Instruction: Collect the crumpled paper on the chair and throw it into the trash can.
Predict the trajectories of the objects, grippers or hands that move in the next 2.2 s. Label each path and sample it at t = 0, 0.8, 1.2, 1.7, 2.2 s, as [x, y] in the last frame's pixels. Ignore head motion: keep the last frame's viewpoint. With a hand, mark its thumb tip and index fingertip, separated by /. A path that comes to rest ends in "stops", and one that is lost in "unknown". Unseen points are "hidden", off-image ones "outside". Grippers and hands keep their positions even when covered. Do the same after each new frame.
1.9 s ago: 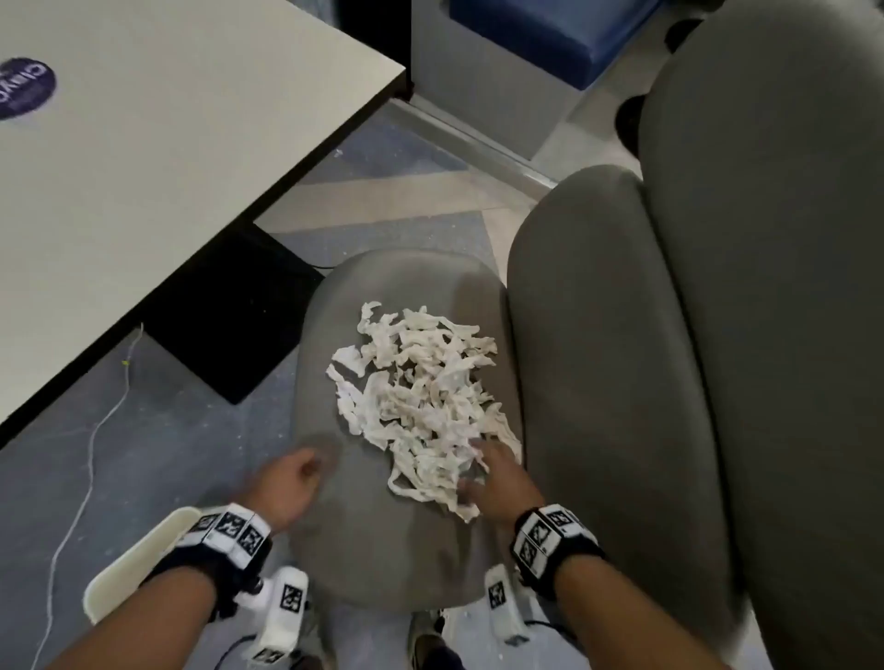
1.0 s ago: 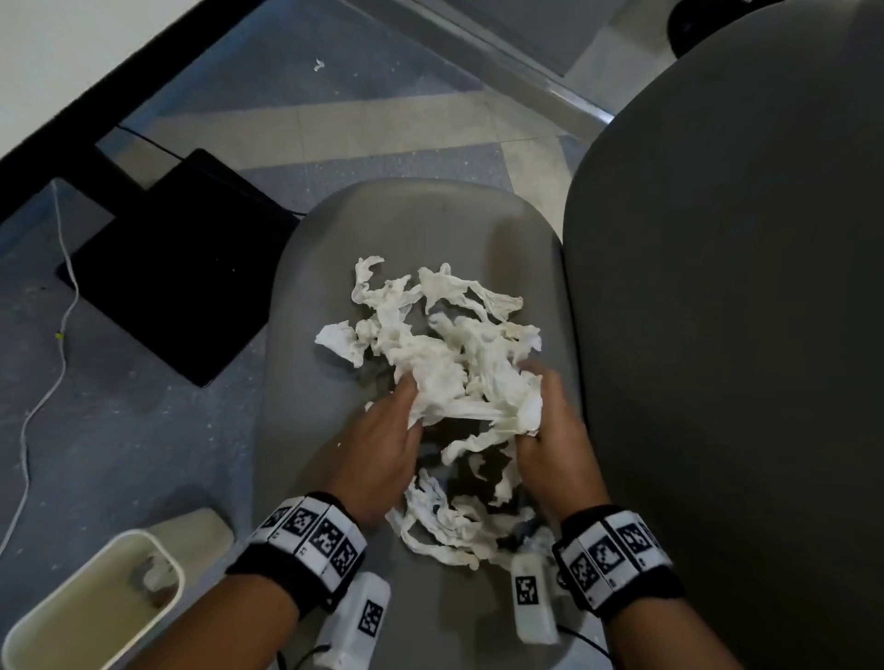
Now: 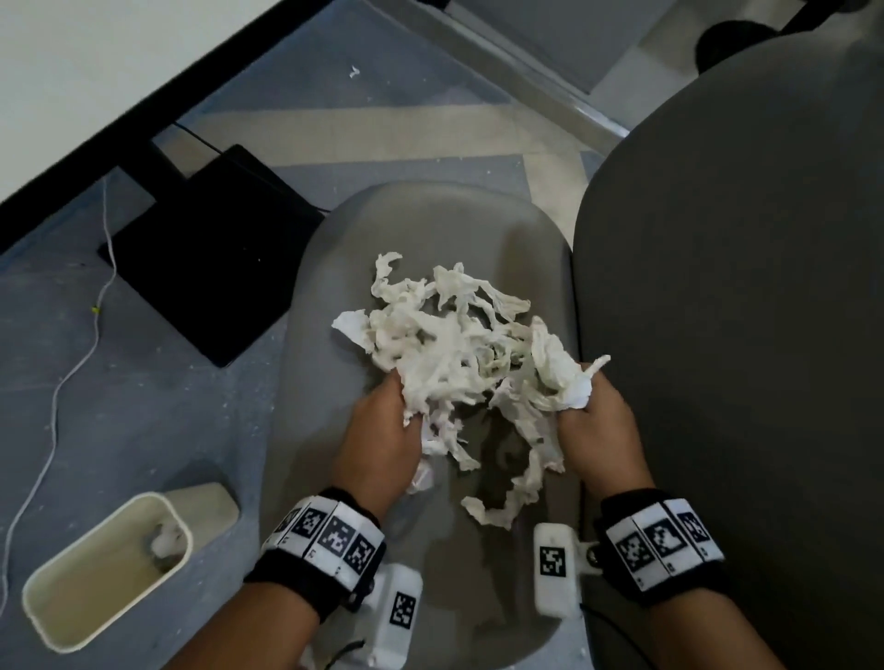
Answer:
crumpled white paper: [470, 380] [459, 384] [385, 413] [239, 502] outside
left hand: [423, 403]/[429, 369] [404, 340]/[396, 324] [278, 320]/[362, 337] [87, 388]/[221, 449] outside
right hand: [559, 390]/[549, 373] [531, 348]/[517, 344] [499, 345]/[495, 378] [281, 346]/[380, 427] outside

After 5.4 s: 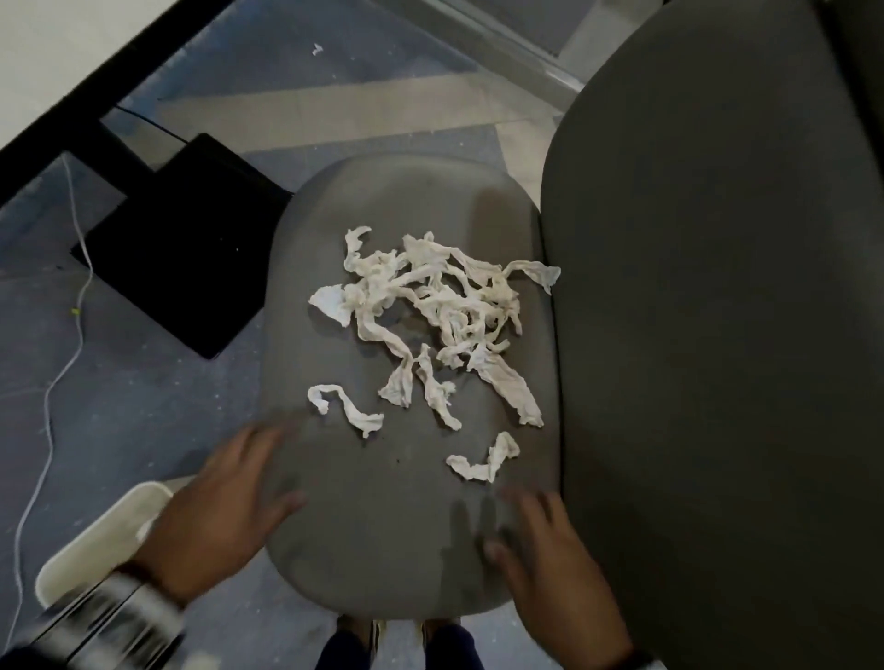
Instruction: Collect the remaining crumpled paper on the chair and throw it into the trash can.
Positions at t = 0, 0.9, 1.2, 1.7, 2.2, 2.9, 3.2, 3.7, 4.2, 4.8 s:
crumpled white paper: [435, 311] [435, 311] [443, 305] [427, 282] [436, 284] [440, 296] [468, 298] [452, 346] [470, 338] [480, 328]

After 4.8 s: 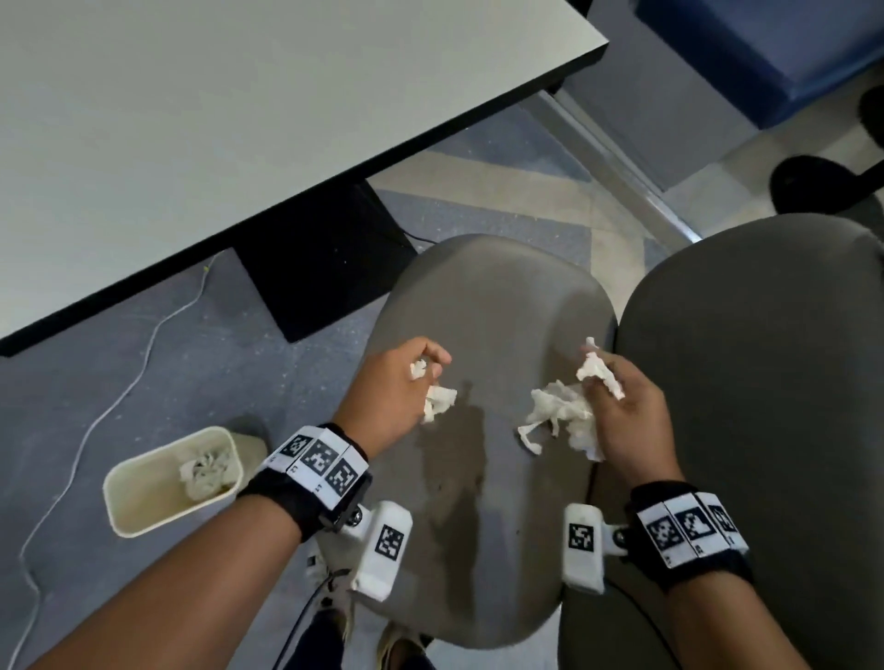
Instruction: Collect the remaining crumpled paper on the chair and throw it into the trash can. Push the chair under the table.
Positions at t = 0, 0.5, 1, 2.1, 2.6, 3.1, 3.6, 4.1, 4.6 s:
crumpled white paper: [555, 406] [526, 435] [451, 407] [180, 463] [187, 477] stops
left hand: [435, 364]/[444, 373] [459, 382]/[409, 427] [317, 415]/[321, 433] [105, 500]/[135, 467] [118, 513]/[128, 479] unknown
right hand: [588, 380]/[576, 356] [517, 447]/[529, 432] [448, 422]/[444, 434] [166, 484]/[153, 466] [161, 499]/[164, 474] unknown

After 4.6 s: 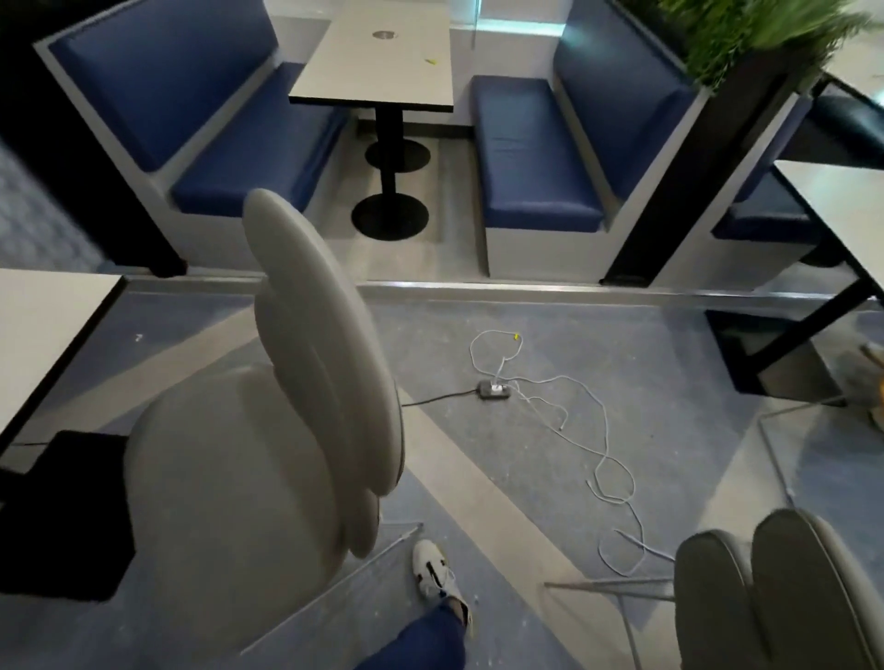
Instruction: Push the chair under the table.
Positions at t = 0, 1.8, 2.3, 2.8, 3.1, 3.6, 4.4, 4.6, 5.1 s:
gray padded chair: [290, 442] [290, 442] [290, 442] [254, 441] [259, 438] [242, 445] [132, 463] [117, 459] [101, 453]

